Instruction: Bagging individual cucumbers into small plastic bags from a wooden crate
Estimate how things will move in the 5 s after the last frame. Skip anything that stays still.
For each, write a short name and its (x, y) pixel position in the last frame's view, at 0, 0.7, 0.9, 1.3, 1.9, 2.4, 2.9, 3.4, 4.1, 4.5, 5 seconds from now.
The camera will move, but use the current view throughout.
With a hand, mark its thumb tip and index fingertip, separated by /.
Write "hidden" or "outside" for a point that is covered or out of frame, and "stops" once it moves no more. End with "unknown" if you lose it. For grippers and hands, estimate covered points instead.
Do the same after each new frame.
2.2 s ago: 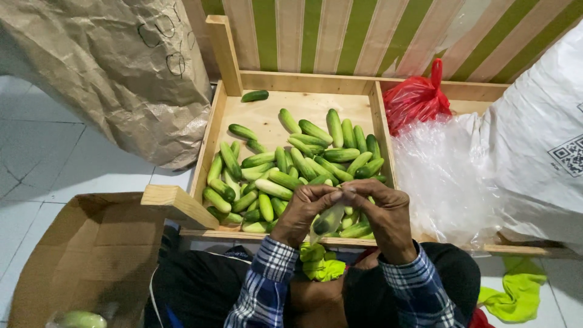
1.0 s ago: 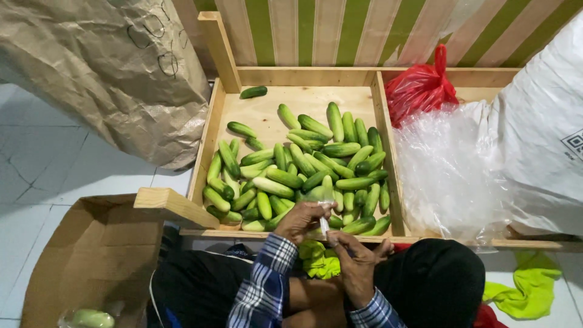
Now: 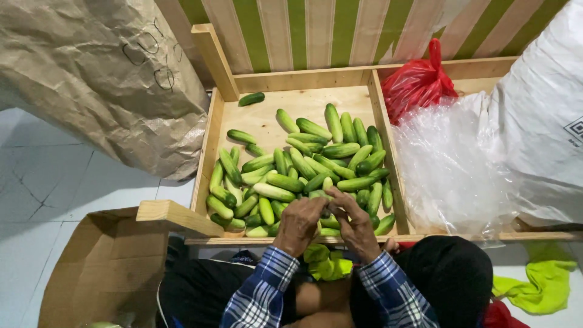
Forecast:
cucumber in a knotted clear bag: (323, 210) (330, 225) (327, 223) (326, 225) (330, 224) (332, 224) (335, 223) (330, 224) (330, 226) (329, 225) (317, 223)
left hand: (315, 212)/(327, 203) (319, 212)/(317, 205) (315, 208)/(312, 201) (323, 214)/(321, 204) (322, 211)/(318, 206) (328, 209)/(331, 208) (330, 209)/(329, 205) (322, 211)/(323, 208) (324, 213)/(324, 213) (325, 214)/(324, 209) (292, 213)/(296, 213)
right hand: (331, 207)/(327, 204) (324, 207)/(326, 202) (321, 211)/(318, 199) (322, 217)/(322, 205) (328, 211)/(326, 209) (332, 210)/(330, 209) (337, 210)/(334, 207) (334, 209)/(328, 210) (331, 214)/(327, 213) (329, 213)/(326, 208) (322, 219)/(321, 208)

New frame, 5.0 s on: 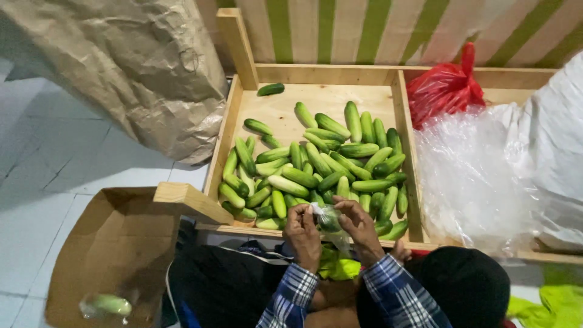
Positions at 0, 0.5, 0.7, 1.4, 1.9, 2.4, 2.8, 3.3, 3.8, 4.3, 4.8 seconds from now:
cucumber in a knotted clear bag: (330, 220) (221, 243) (165, 257) (139, 283) (145, 286) (138, 284) (124, 286) (119, 284) stops
light green cucumber: (288, 186) (288, 186) (288, 186) (288, 186) (288, 186) (288, 186) (288, 186) (288, 186) (288, 186) (294, 187) (299, 189)
left hand: (306, 207)/(309, 208) (159, 242)/(164, 241) (98, 259)/(100, 259) (88, 284)/(87, 288) (97, 288)/(95, 286) (92, 286)/(89, 290) (100, 286)/(103, 290) (141, 284)/(143, 282) (260, 219)/(262, 214) (288, 196)/(294, 180) (292, 187)/(295, 183)
right hand: (337, 216)/(336, 205) (197, 291)/(197, 229) (133, 286)/(137, 251) (112, 289)/(135, 278) (116, 289)/(127, 280) (129, 286)/(131, 277) (111, 277)/(120, 266) (140, 274)/(137, 270) (286, 206)/(282, 197) (302, 197)/(297, 183) (317, 200)/(312, 191)

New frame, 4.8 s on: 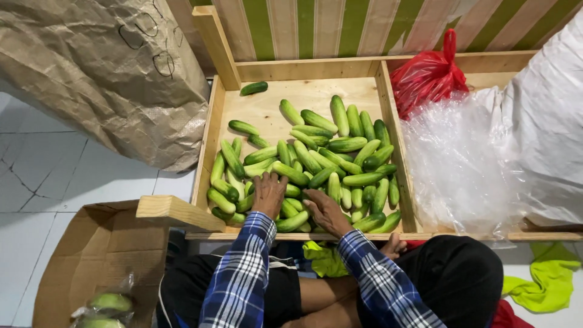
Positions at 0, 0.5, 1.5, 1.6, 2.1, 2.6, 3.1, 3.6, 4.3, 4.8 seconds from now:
light green cucumber: (288, 190) (280, 183) (317, 208) (325, 210) (332, 203) (330, 207) (325, 211) (326, 210) (327, 213) (320, 218)
neon yellow-green cloth: (325, 259) (322, 258) (357, 236) (345, 247) (345, 222) (336, 235) (337, 231) (341, 233) (336, 240) (348, 222)
left hand: (280, 189)/(283, 184) (270, 195)/(272, 176) (309, 200)/(313, 195) (316, 204)/(321, 201) (317, 211)/(326, 198) (319, 201)/(328, 193) (313, 202)/(324, 191) (314, 197)/(328, 195) (316, 201)/(331, 204) (316, 197)/(321, 199)
right hand: (306, 200)/(301, 191) (320, 256)/(341, 259) (354, 262)/(362, 245) (350, 267)/(347, 261) (343, 244)/(348, 230) (341, 257)/(339, 239) (346, 247)/(347, 233) (341, 250)/(344, 234) (336, 251)/(339, 239) (340, 224)/(343, 216)

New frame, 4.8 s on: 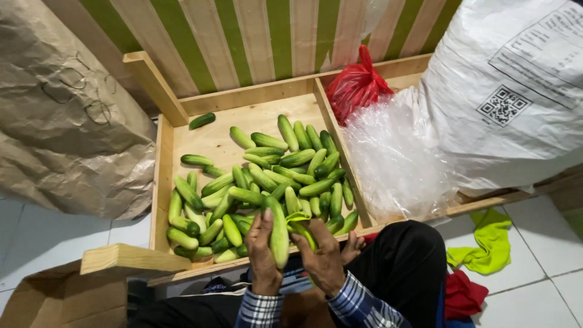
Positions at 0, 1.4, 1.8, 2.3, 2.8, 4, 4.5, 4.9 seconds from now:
light green cucumber: (278, 231) (357, 200) (368, 187) (360, 179) (336, 180) (263, 196) (271, 207) (308, 214)
small clear plastic bag: hidden hidden (390, 160) (383, 169) (362, 171) (282, 209) (265, 195) (253, 214)
neon yellow-green cloth: (302, 230) (285, 279) stops
left hand: (270, 212)/(276, 213) (356, 179)/(358, 181) (365, 170)/(368, 169) (354, 162)/(354, 156) (333, 164)/(336, 156) (275, 199)/(264, 185) (278, 209)/(265, 193) (248, 203)/(229, 183)
right hand: (297, 233)/(298, 225) (385, 174)/(393, 162) (391, 167)/(391, 164) (379, 159)/(378, 153) (373, 156)/(371, 149) (292, 183)/(293, 167) (275, 200)/(273, 190) (319, 179)/(303, 168)

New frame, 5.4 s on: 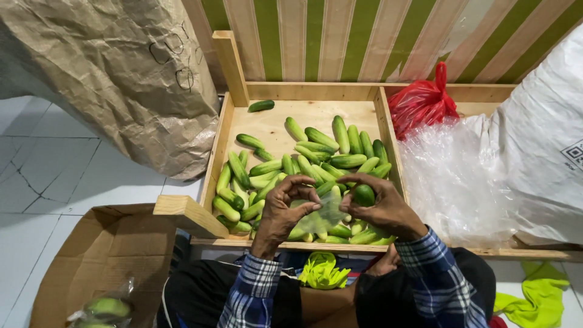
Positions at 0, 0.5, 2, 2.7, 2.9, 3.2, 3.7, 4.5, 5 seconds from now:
light green cucumber: (363, 196) (355, 197) (353, 194) (392, 195) (364, 195) (344, 200) (321, 209) (331, 222) (329, 218)
small clear plastic bag: (322, 211) (328, 205) (322, 182) (336, 207) (344, 209) (337, 206) (324, 205) (332, 215) (331, 212)
left hand: (322, 206)/(315, 177) (341, 200)/(328, 192) (307, 194)/(307, 192) (324, 193)/(326, 191) (329, 195)/(335, 195) (336, 187)/(341, 187) (327, 181)/(329, 184) (330, 208)/(334, 201) (319, 204)/(319, 205)
right hand: (341, 212)/(336, 178) (334, 205)/(333, 187) (345, 201)/(345, 183) (419, 192)/(420, 167) (374, 199)/(378, 174) (345, 202)/(346, 184) (342, 210)/(344, 206) (345, 210)/(353, 215) (350, 205)/(352, 201)

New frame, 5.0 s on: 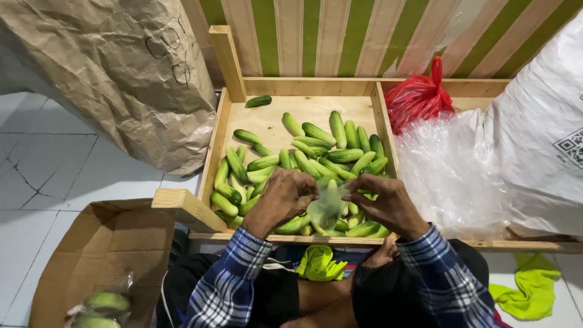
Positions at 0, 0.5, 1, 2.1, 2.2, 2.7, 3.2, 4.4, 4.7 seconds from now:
left hand: (315, 197)/(315, 198) (317, 191)/(318, 181) (312, 192)/(314, 188) (322, 181)/(317, 182) (323, 177)/(319, 180) (330, 174)/(324, 177) (330, 180)/(327, 185) (326, 192)/(323, 187) (329, 187)/(331, 185)
right hand: (345, 198)/(347, 194) (337, 190)/(338, 182) (340, 187)/(338, 179) (333, 184)/(332, 178) (334, 182)/(334, 177) (335, 195)/(333, 184) (332, 192)/(331, 185) stops

